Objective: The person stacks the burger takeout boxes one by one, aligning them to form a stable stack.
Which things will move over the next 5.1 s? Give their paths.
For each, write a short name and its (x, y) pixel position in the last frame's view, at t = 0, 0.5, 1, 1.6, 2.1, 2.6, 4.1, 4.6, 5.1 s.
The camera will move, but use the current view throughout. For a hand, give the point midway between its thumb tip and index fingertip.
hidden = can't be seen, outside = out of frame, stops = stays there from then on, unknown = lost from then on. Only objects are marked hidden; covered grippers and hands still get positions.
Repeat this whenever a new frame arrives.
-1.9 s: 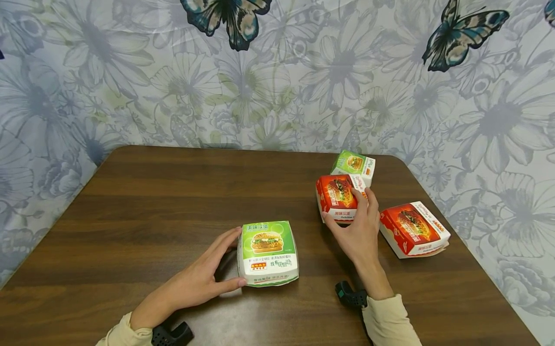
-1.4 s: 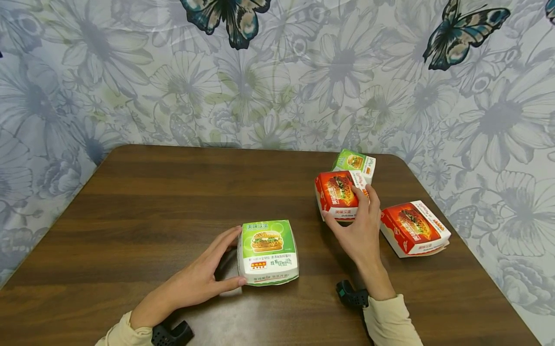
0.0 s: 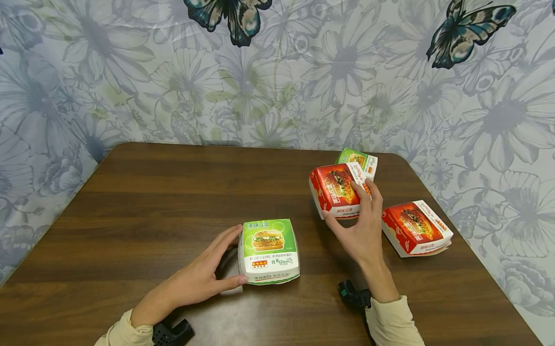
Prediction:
red burger box: (339, 190) (335, 190) (330, 191) (323, 194) (315, 199) (307, 204) (288, 218) (285, 221) (283, 221)
right hand: (341, 199) (338, 199) (334, 201) (329, 205) (322, 213) (315, 219) (300, 231) stops

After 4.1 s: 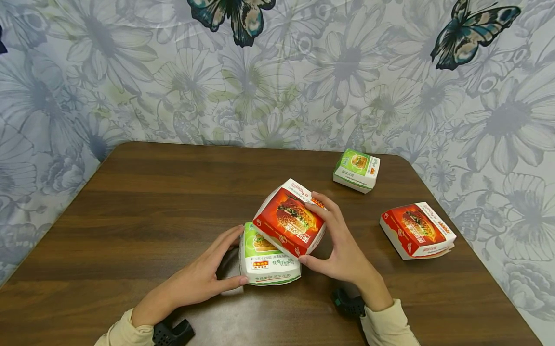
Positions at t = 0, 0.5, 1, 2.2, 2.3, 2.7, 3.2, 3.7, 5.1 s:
red burger box: (290, 219) (287, 222) (285, 222) (278, 230) (278, 229) (278, 231) (278, 231) hidden (279, 232)
left hand: (245, 255) (246, 255) (246, 254) (247, 254) (247, 254) (246, 254) (244, 254) (242, 249) (252, 234)

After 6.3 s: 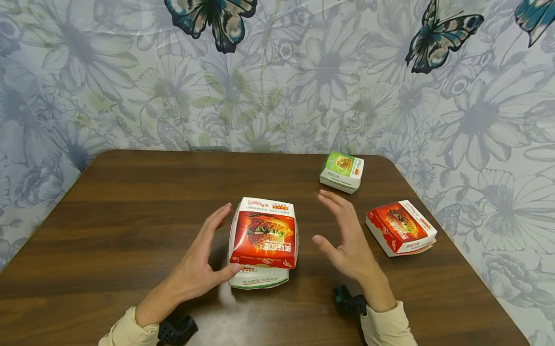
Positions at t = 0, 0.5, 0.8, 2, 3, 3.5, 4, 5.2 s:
right hand: (316, 217) (332, 212) (336, 211) (362, 208) (391, 210) (404, 212) (404, 216) (405, 227)

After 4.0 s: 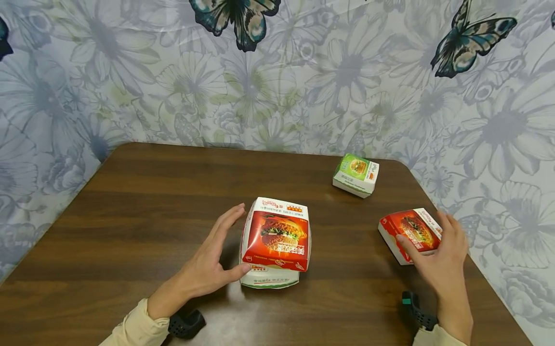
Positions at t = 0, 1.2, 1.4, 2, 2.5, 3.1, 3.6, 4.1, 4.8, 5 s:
red burger box: (412, 235) (412, 235) (412, 235) (411, 236) (409, 234) (405, 230) (402, 227) (398, 224) (397, 220) (396, 219)
right hand: (421, 224) (421, 235) (419, 236) (418, 237) (417, 235) (414, 231) (411, 229) (408, 225) (405, 222) (404, 221)

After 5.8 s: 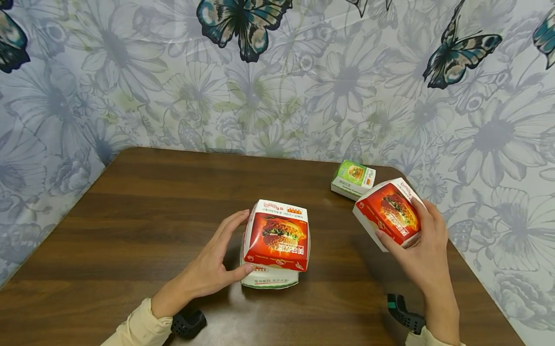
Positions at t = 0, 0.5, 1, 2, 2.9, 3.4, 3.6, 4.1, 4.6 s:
red burger box: (389, 213) (389, 209) (384, 205) (367, 201) (340, 201) (319, 202) (309, 203) (290, 210) (281, 215)
right hand: (399, 219) (398, 214) (394, 210) (378, 208) (349, 211) (328, 213) (318, 215) (299, 220) (290, 224)

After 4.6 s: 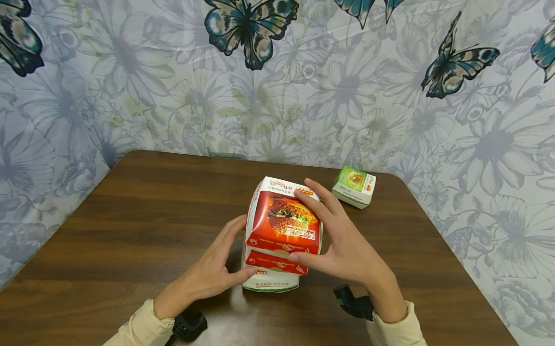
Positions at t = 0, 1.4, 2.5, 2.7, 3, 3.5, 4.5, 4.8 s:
left hand: (255, 246) (250, 236) (281, 193) (283, 193) (283, 196) (284, 200) (284, 205) (284, 205)
right hand: (293, 226) (295, 225) (324, 190) (332, 184) (353, 171) (369, 159) (374, 156) (379, 158)

